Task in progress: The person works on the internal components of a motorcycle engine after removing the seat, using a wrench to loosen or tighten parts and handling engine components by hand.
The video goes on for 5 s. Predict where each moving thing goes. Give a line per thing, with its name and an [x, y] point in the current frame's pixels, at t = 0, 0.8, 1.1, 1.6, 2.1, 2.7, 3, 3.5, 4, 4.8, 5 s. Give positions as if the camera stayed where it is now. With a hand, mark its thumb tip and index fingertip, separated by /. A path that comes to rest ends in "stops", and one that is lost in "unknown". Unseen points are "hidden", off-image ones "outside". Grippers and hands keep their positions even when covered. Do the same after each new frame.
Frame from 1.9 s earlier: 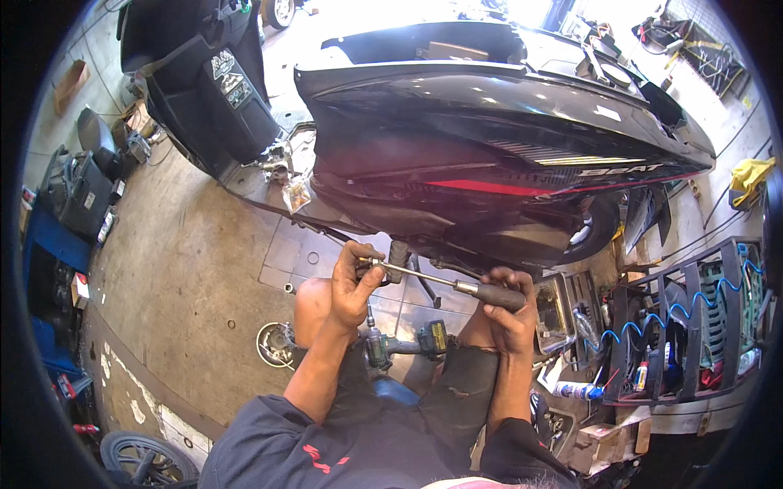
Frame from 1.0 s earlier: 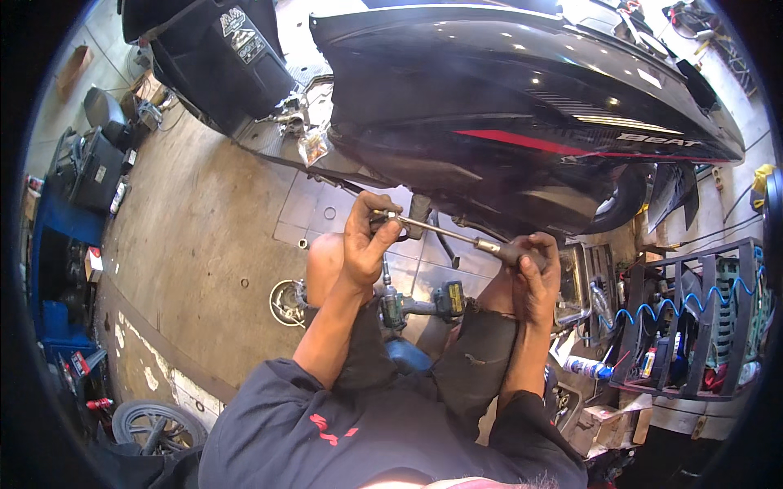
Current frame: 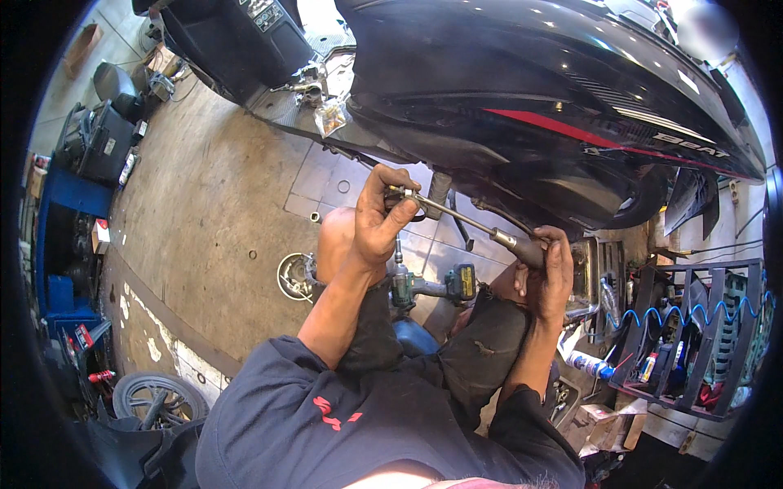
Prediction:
long screwdriver with dark handle: [487, 230] [497, 230] [507, 233] [502, 230] [504, 232] [504, 237] [488, 235] [503, 238] [507, 237] [499, 236] [497, 236]
small metal chain tensioner: [399, 193] [411, 202] [415, 204] [412, 203] [413, 205] [408, 209] [398, 203] [411, 211] [410, 209] [407, 209] [405, 205]
left hand: [417, 203]/[408, 191] [431, 211]/[423, 196] [433, 212]/[425, 197] [431, 213]/[424, 196] [434, 214]/[424, 198] [432, 220]/[420, 204] [424, 215]/[412, 199] [432, 221]/[419, 206] [433, 221]/[423, 205] [430, 220]/[418, 206] [429, 216]/[418, 203]
right hand: [557, 248]/[543, 228] [557, 251]/[562, 232] [555, 260]/[570, 231] [551, 261]/[562, 247] [557, 258]/[569, 232] [554, 268]/[568, 240] [550, 253]/[545, 241] [552, 264]/[562, 239] [544, 269]/[570, 240] [551, 266]/[557, 232] [551, 266]/[556, 239]

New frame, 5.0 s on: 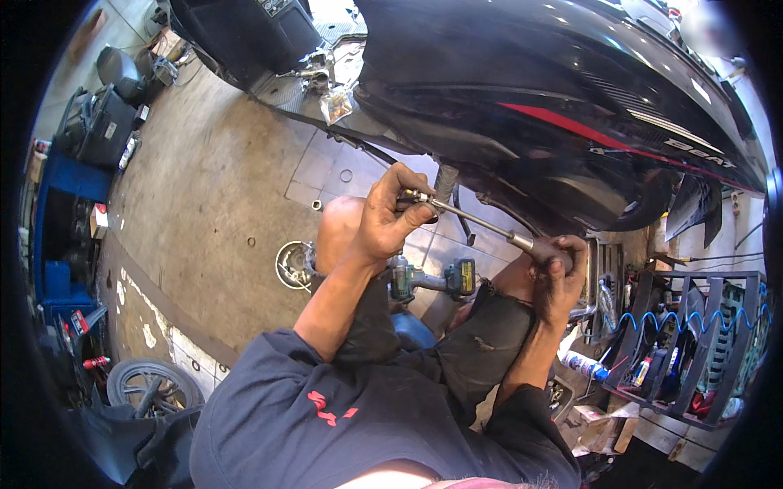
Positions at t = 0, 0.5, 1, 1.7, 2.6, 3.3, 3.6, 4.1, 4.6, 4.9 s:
right hand: [555, 265]/[561, 239] [552, 261]/[548, 236] [550, 273]/[566, 250] [554, 264]/[558, 250] [558, 265]/[557, 249] [546, 260]/[554, 245] [548, 269]/[562, 248] [543, 272]/[557, 259] [548, 265]/[556, 247] [557, 266]/[558, 245]

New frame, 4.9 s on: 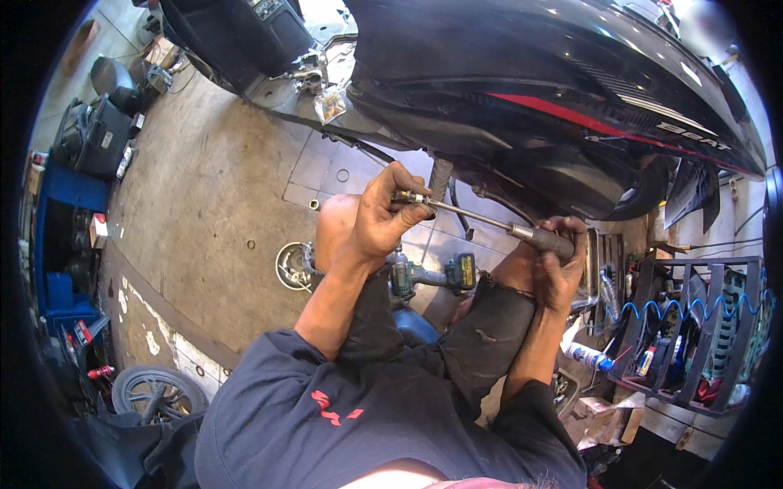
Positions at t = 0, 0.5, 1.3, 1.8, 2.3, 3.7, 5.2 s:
long screwdriver with dark handle: [503, 226] [508, 229] [511, 228] [503, 222] [496, 219] [503, 223] [425, 246]
small metal chain tensioner: [407, 198] [413, 199] [416, 198] [410, 192] [400, 191] [411, 192] [375, 157]
left hand: [431, 211]/[413, 197] [437, 213]/[422, 198] [438, 211]/[423, 197] [435, 206]/[420, 192] [430, 204]/[416, 189] [435, 205]/[417, 192] [374, 154]/[375, 155]
right hand: [555, 253]/[556, 233] [551, 264]/[571, 244] [553, 263]/[569, 233] [555, 248]/[561, 229] [562, 247]/[553, 222] [532, 263]/[553, 264] [424, 257]/[430, 246]

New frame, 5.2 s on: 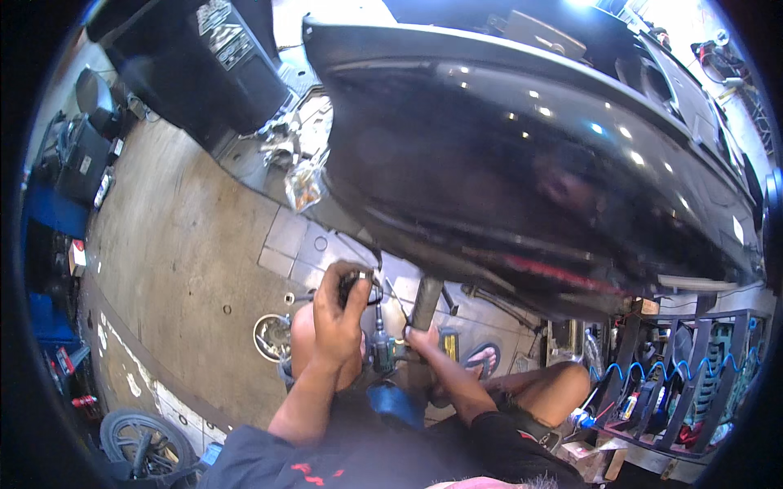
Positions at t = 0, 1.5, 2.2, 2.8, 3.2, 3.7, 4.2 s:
small metal chain tensioner: [356, 282] [483, 91] [449, 166] [458, 159] [453, 167] [445, 154] [464, 160]
left hand: [355, 281]/[355, 276] [488, 66]/[473, 91] [444, 158]/[423, 162] [465, 152]/[462, 145] [456, 155]/[453, 149] [452, 158]/[457, 153] [471, 152]/[460, 147]
right hand: [405, 328]/[411, 316] [519, 53]/[531, 66] [476, 182]/[477, 179] [482, 178]/[479, 168] [475, 178]/[466, 173] [471, 185]/[466, 171] [472, 177]/[480, 177]

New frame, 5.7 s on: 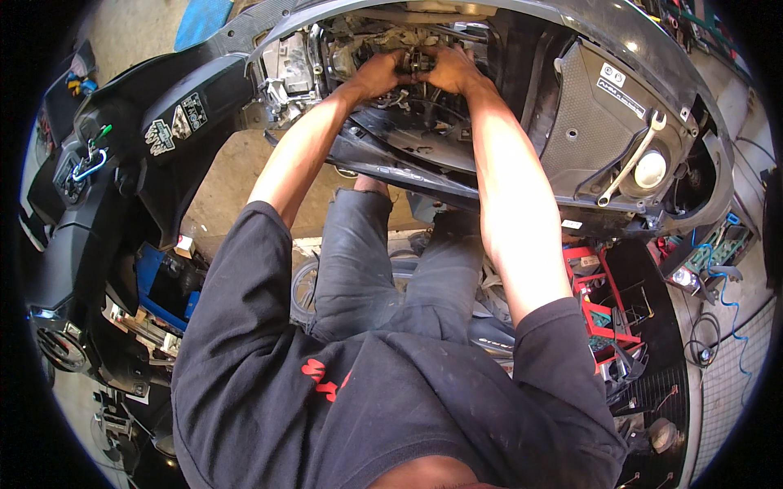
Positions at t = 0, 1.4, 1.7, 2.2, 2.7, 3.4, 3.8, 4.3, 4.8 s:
small metal chain tensioner: [416, 62] [409, 65] [404, 60] [419, 62] [442, 55] [428, 70] stops
left hand: [419, 80]/[411, 62] [416, 81]/[402, 62] [404, 73]/[402, 70] [418, 61]/[425, 63] [432, 69]/[434, 65] [423, 73]/[422, 70] [419, 77]/[421, 73] [430, 85]/[432, 72] [419, 70]/[427, 65]
right hand: [410, 80]/[421, 47] [424, 71]/[408, 47] [425, 62]/[415, 52] [421, 77]/[426, 47] [444, 48]/[447, 46] [422, 58]/[431, 56] [420, 58]/[424, 52] stops

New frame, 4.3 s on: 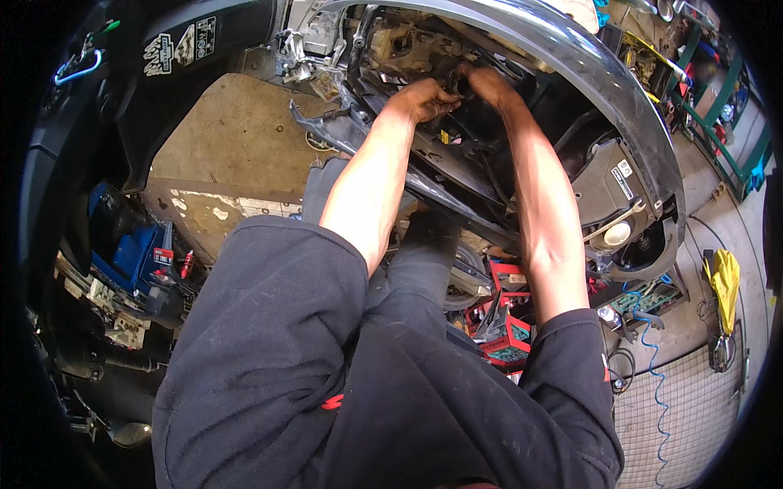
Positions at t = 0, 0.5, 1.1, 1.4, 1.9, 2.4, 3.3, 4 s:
left hand: [455, 97]/[461, 86] [451, 80]/[459, 78] [456, 82]/[461, 79] [451, 81]/[456, 76] [443, 73]/[436, 67] [453, 65]/[457, 60] [460, 64]/[461, 61] [456, 66]/[451, 73]
right hand: [456, 69]/[461, 72] [458, 66]/[463, 66] [484, 48]/[483, 59] [468, 51]/[475, 63] [446, 93]/[462, 56] [449, 85]/[464, 55] [459, 77]/[469, 65] [457, 76]/[463, 74]

